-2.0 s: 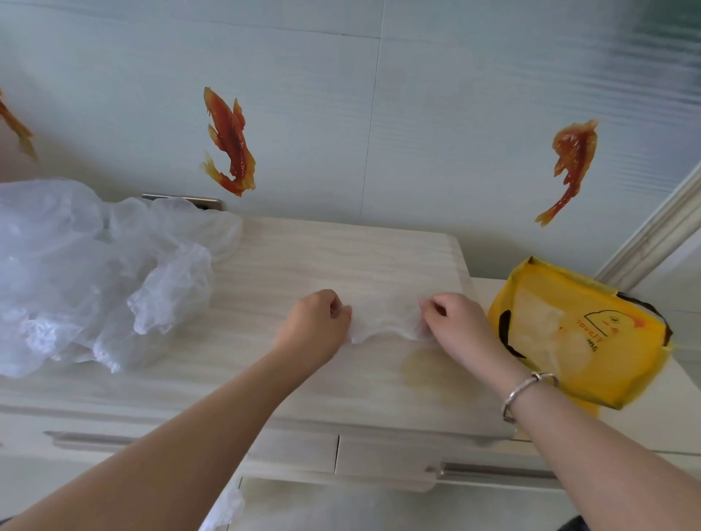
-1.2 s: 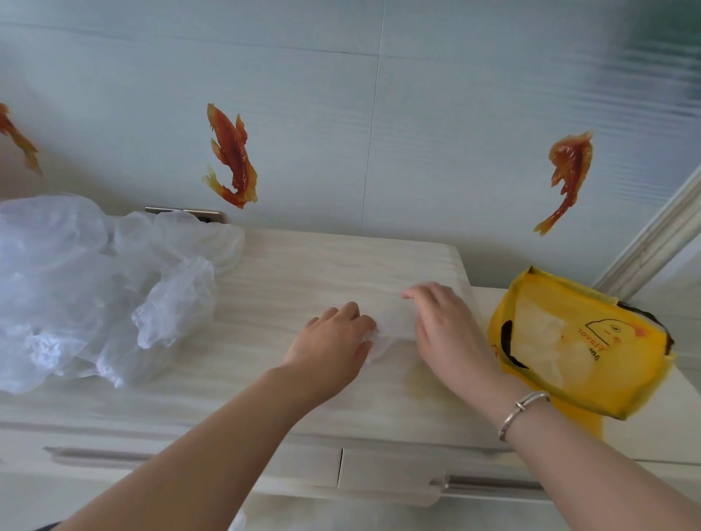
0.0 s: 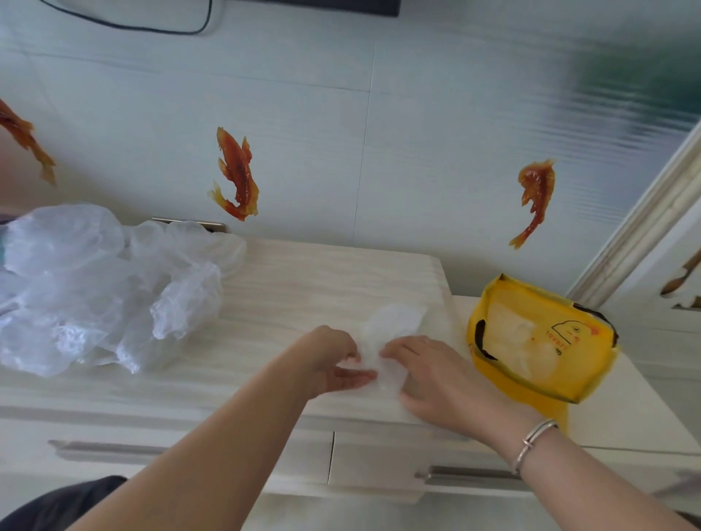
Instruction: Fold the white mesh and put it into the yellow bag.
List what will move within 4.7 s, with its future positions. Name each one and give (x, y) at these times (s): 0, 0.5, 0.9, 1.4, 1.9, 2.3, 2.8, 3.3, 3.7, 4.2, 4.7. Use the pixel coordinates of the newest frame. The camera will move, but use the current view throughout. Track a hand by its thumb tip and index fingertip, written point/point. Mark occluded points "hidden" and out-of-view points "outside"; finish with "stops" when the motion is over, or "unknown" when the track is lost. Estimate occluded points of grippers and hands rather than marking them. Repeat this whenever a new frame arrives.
white translucent mesh cover: (389, 342) (394, 338) (395, 333) (389, 337) (393, 342) (396, 334) (396, 325) (399, 325) (398, 324) (398, 321) (453, 320)
left hand: (352, 361)/(363, 353) (376, 367)/(386, 350) (377, 337)/(372, 353) (371, 341)/(365, 335) (367, 337)/(392, 331) (380, 336)/(387, 330) (380, 312)/(377, 320) (387, 303)/(390, 301) (394, 322)/(390, 313) (385, 300)/(373, 293) (440, 307)/(432, 295)
right hand: (397, 380)/(376, 345) (404, 361)/(395, 361) (402, 328)/(415, 322) (415, 336)/(400, 331) (404, 357)/(390, 329) (397, 356)/(398, 327) (406, 314)/(415, 330) (412, 317)/(404, 307) (407, 315)/(406, 309) (414, 314)/(423, 309) (467, 306)/(477, 305)

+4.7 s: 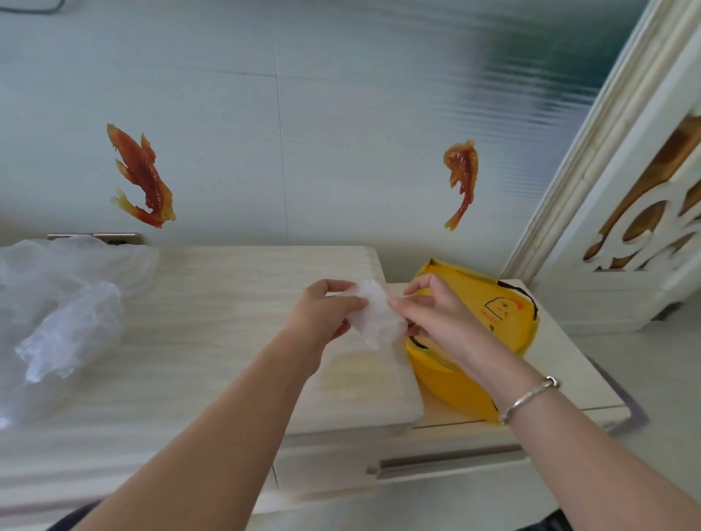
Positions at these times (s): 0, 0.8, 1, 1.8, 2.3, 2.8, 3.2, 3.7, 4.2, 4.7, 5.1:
white translucent mesh cover: (72, 331) (72, 331) (72, 331) (72, 331) (92, 312) (267, 281) (336, 270) (331, 286) (328, 272) (315, 253) (364, 269)
left hand: (364, 302)/(357, 290) (419, 315)/(425, 330) (412, 317)/(417, 326) (141, 342)/(163, 331) (86, 339)/(92, 322) (221, 277)/(227, 265) (282, 269)/(288, 268) (311, 258)/(310, 268) (265, 239)/(275, 273) (246, 234)/(267, 243) (279, 251)/(294, 289)
right hand: (387, 299)/(400, 296) (443, 353)/(433, 354) (440, 347)/(431, 338) (239, 324)/(224, 331) (185, 339)/(168, 348) (265, 280)/(258, 275) (358, 243)/(355, 261) (332, 247)/(319, 266) (345, 241)/(336, 255) (343, 234)/(325, 239) (358, 239)/(357, 250)

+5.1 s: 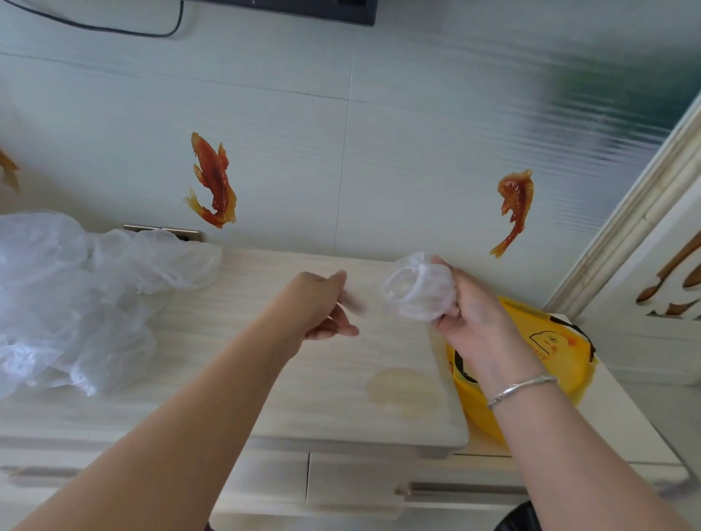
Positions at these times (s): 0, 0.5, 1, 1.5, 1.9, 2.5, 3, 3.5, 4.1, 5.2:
white translucent mesh cover: (418, 288) (381, 293) (380, 276) (398, 323) (408, 326) (381, 317) (365, 349) (361, 354) (359, 352) (358, 339)
left hand: (346, 264)/(356, 300) (362, 265)/(369, 287) (324, 246)/(334, 282) (365, 251)/(361, 274) (401, 281)/(387, 300) (324, 295)/(333, 301) (345, 343)/(353, 320) (361, 406)/(341, 318) (371, 409)/(353, 339) (321, 339)/(335, 326)
right hand: (420, 259)/(418, 270) (427, 246)/(383, 284) (425, 265)/(429, 274) (424, 256)/(405, 267) (439, 262)/(442, 283) (412, 302)/(414, 305) (395, 333)/(384, 307) (364, 377)/(379, 317) (403, 374)/(374, 346) (385, 322)/(396, 324)

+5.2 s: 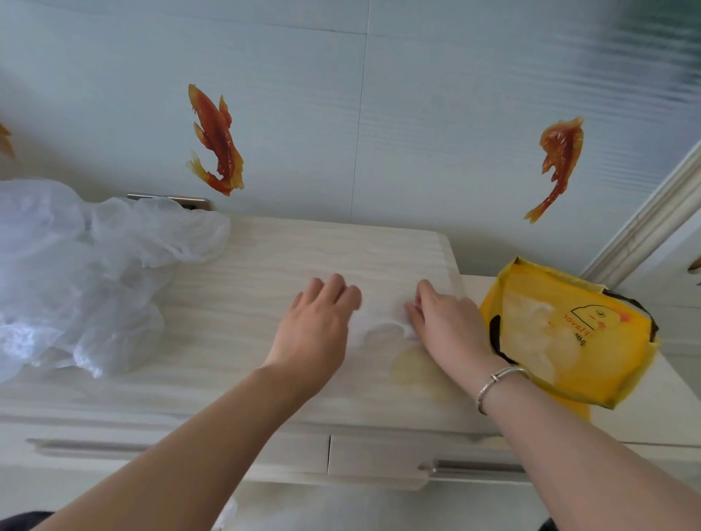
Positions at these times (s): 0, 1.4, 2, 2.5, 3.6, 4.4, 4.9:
white translucent mesh cover: (381, 315) (390, 330) (391, 325) (391, 320) (391, 310) (394, 322) (393, 327)
left hand: (340, 316)/(355, 301) (363, 339)/(362, 349) (370, 342)/(369, 344) (366, 328)/(362, 323) (372, 336)/(381, 318) (370, 305)/(367, 297) (404, 341)/(388, 315)
right hand: (410, 297)/(422, 299) (385, 371)/(373, 331) (401, 334)/(421, 358) (412, 316)/(426, 327) (404, 342)/(394, 316) (406, 308)/(412, 299) (407, 310)/(400, 296)

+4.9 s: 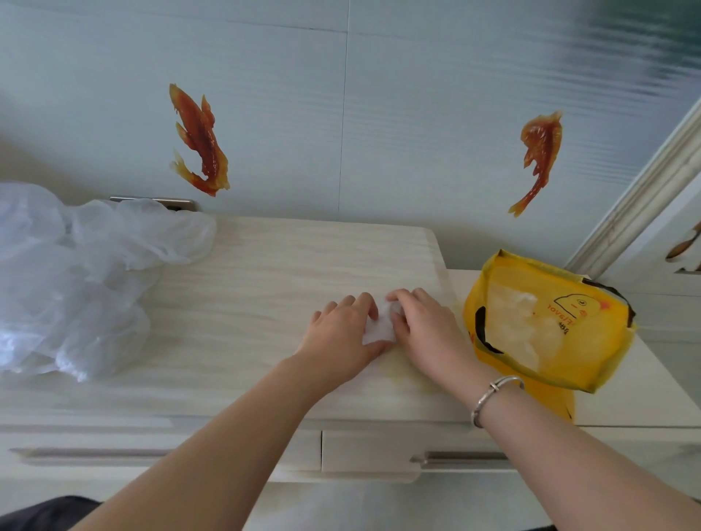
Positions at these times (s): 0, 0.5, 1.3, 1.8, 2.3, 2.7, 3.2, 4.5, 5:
white translucent mesh cover: (381, 322) (384, 325) (387, 322) (378, 318) (468, 315) (528, 306) hidden hidden hidden
white translucent mesh cover: (105, 339) (105, 339) (105, 339) (105, 339) (105, 339) hidden hidden (150, 283) (316, 295)
left hand: (392, 334)/(376, 310) (373, 318)/(376, 318) (351, 327)/(358, 319) (358, 298)/(337, 290) (453, 299)/(449, 280) (499, 293)/(495, 300) (465, 302)/(468, 306) (122, 298)/(147, 295) (315, 253)/(318, 236)
right hand: (395, 305)/(387, 291) (399, 297)/(384, 293) (399, 286)/(411, 297) (385, 301)/(394, 297) (490, 306)/(495, 280) (552, 311)/(529, 304) (523, 317)/(512, 321) (178, 323)/(166, 289) (317, 272)/(319, 269)

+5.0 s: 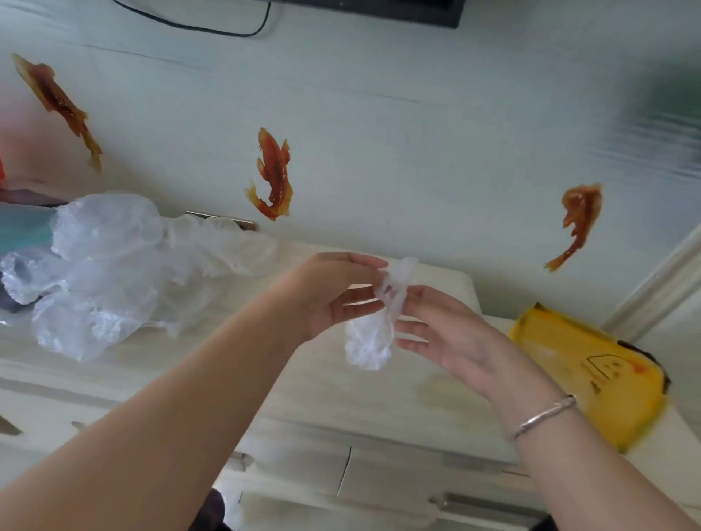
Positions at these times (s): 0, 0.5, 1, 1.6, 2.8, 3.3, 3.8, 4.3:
white translucent mesh cover: (376, 320) (437, 308) (442, 304) (434, 326) (450, 337) (433, 293) (433, 309) (432, 308)
left hand: (384, 283)/(387, 270) (415, 279)/(405, 289) (406, 251)/(394, 253) (431, 271)/(430, 298) (444, 283)/(433, 306) (413, 254)/(399, 272) (426, 273)/(413, 297) (411, 273)/(402, 292)
right hand: (383, 300)/(381, 297) (470, 291)/(462, 286) (468, 277)/(467, 277) (450, 265)/(446, 263) (442, 288)/(438, 276) (465, 279)/(462, 286) (469, 274)/(450, 277) (452, 292)/(444, 300)

